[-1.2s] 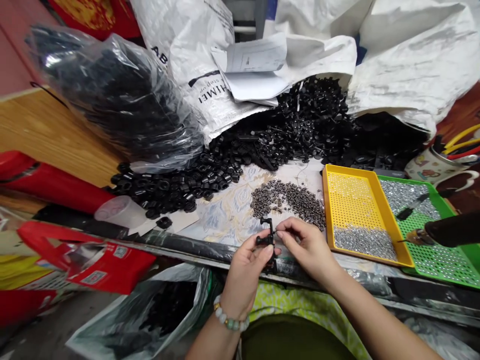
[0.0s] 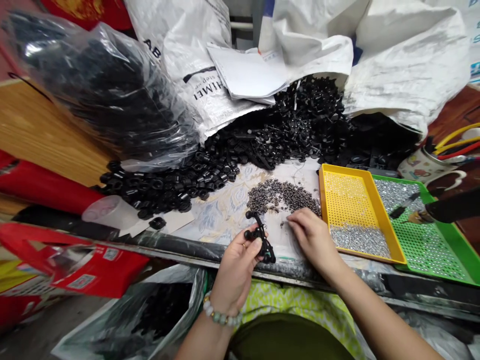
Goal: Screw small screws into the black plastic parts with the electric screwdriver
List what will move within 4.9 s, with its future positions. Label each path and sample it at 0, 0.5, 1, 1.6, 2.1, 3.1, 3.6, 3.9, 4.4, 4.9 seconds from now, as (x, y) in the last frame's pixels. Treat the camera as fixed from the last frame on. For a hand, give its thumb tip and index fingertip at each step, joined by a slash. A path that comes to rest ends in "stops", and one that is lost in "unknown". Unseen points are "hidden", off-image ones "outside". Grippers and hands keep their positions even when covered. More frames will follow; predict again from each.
black plastic frame with knobbed arms: (261, 236) (261, 236) (262, 236) (272, 239) (278, 242) (286, 237) stops
black oval plastic shell: hidden hidden hidden hidden hidden (238, 155) (226, 231) (248, 236) (245, 241) (264, 240)
left hand: (261, 238)/(260, 226) (261, 237)/(264, 232) (263, 238)/(263, 230) (268, 238)/(269, 221) (271, 237)/(262, 216) (236, 155)/(238, 153) (213, 230)/(219, 219) (240, 231)/(244, 216) (250, 227)/(250, 224) (267, 239)/(260, 217)
right hand: (294, 220)/(288, 221) (282, 239)/(280, 244) (280, 246)/(277, 251) (282, 238)/(279, 243) (277, 243)/(270, 240) (285, 236)/(283, 234) (285, 236)/(283, 234) (290, 235)/(288, 233) (290, 237)/(288, 234) (285, 240)/(285, 237)

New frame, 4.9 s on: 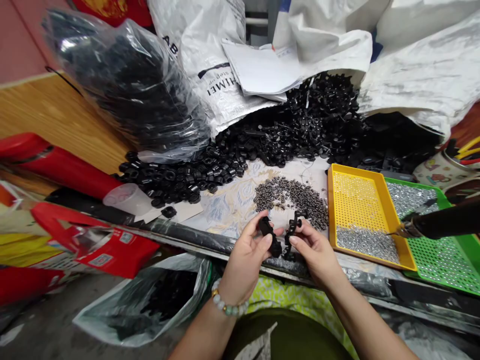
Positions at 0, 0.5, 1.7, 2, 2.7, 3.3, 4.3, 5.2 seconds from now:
black plastic frame with knobbed arms: (293, 235) (289, 235) (284, 239) (278, 240) (274, 238) (277, 239) (264, 228) (282, 234)
black oval plastic shell: hidden hidden hidden hidden hidden hidden (262, 230) (280, 234)
left hand: (272, 234)/(266, 213) (276, 240)/(268, 219) (279, 242)/(276, 221) (273, 234)/(270, 215) (278, 236)/(272, 215) (279, 233)/(273, 218) (255, 224)/(264, 217) (275, 239)/(268, 207)
right hand: (290, 237)/(289, 234) (286, 238)/(286, 235) (280, 239)/(285, 241) (276, 237)/(285, 240) (295, 217)/(296, 225) unknown

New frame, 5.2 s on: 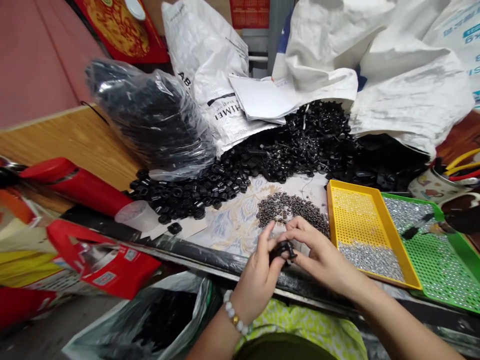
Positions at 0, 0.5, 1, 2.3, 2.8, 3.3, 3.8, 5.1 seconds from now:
black plastic frame with knobbed arms: (284, 250) (270, 244) (269, 247) (318, 264) (318, 263) (318, 263) (319, 263) (316, 260)
black oval plastic shell: (283, 250) (270, 247) (270, 250) (318, 264) (318, 263) (318, 263) (320, 264) (317, 260)
black electric screwdriver: (462, 221) (462, 221) (462, 221) (452, 178) (433, 181) outside (431, 222) (412, 172)
left hand: (278, 255)/(270, 223) (264, 238)/(266, 231) (260, 242)/(263, 236) (324, 260)/(318, 251) (324, 259)/(316, 247) (325, 261)/(319, 249) (327, 262)/(320, 252) (326, 266)/(313, 242)
right hand: (290, 249)/(279, 243) (296, 264)/(287, 251) (284, 265)/(283, 260) (419, 177)/(418, 178) (404, 179)/(402, 179) (442, 182)/(440, 176) (376, 231)/(376, 210) (390, 172)/(391, 172)

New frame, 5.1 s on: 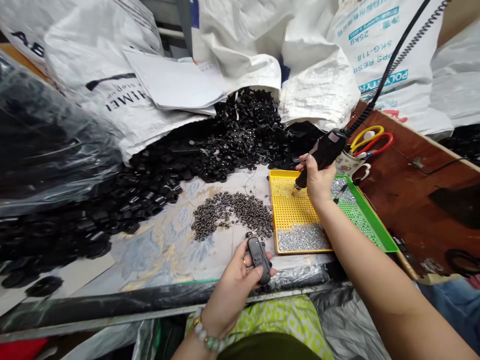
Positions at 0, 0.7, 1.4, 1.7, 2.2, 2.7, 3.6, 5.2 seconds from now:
black plastic frame with knobbed arms: (258, 259) (257, 257) (256, 258) (252, 255) (255, 259) (256, 257) (254, 256) (140, 240)
black oval plastic shell: (259, 259) (258, 256) (255, 256) (251, 252) (255, 258) (256, 256) (255, 255) hidden
black electric screwdriver: (323, 155) (354, 167) (314, 206) (312, 231) (345, 150) (305, 152) (338, 192) (332, 189)
left hand: (265, 263)/(256, 240) (262, 260)/(258, 239) (264, 262)/(258, 236) (263, 261)/(260, 238) (262, 262)/(257, 241) (262, 261)/(256, 238) (262, 261)/(256, 240) (157, 243)/(148, 230)
right hand: (309, 157)/(311, 157) (325, 169)/(324, 159) (282, 224)/(281, 203) (262, 258)/(267, 225) (325, 155)/(320, 150) (293, 154)/(296, 152) (309, 203)/(302, 184) (288, 246)/(290, 224)

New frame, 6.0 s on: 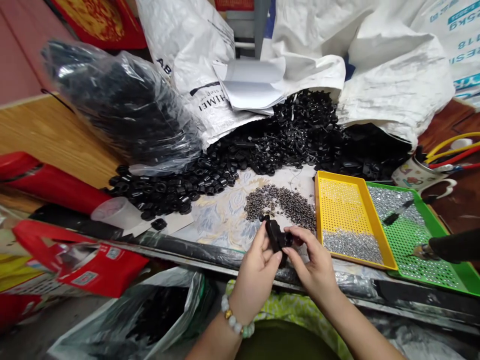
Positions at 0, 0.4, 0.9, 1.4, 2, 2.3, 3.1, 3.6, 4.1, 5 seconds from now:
black plastic frame with knobbed arms: (276, 236) (276, 237) (282, 239) (297, 246) (297, 246) (297, 246) (298, 245) (268, 250) hidden hidden
black electric screwdriver: (454, 247) (454, 247) (454, 247) outside outside outside (419, 237) (438, 227) outside outside
small black plastic socket cap: (279, 238) (281, 240) (284, 241) (297, 244) (296, 244) (297, 246) (298, 245) hidden hidden hidden
left hand: (285, 251)/(268, 220) (279, 254)/(267, 220) (294, 250)/(282, 226) (309, 250)/(294, 232) (314, 253)/(293, 234) (314, 251)/(296, 234) (313, 256)/(303, 235) (257, 251)/(266, 235) (255, 239)/(258, 225) (276, 247)/(287, 239)
right hand: (289, 249)/(287, 233) (288, 251)/(285, 235) (366, 212)/(407, 196) outside/(477, 212) outside outside (346, 245)/(346, 218) (431, 235)/(417, 193) (375, 176)/(382, 164) (330, 140)/(322, 139)

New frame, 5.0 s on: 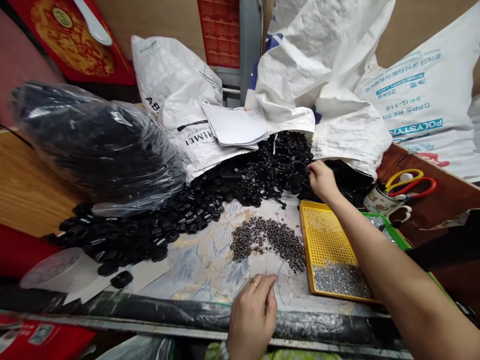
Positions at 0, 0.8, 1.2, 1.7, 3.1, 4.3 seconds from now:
black plastic frame with knobbed arms: (307, 172) (315, 207) (271, 276) (260, 305) (248, 292) (253, 292)
left hand: (268, 292)/(278, 280) (266, 274)/(267, 262) (239, 283)/(239, 271) (253, 303)/(256, 299) (252, 293)/(251, 277) (256, 293)/(258, 281)
right hand: (310, 174)/(303, 173) (319, 200)/(318, 203) (286, 264)/(285, 268) (285, 350)/(269, 344) (261, 276)/(258, 283) (267, 283)/(259, 284)

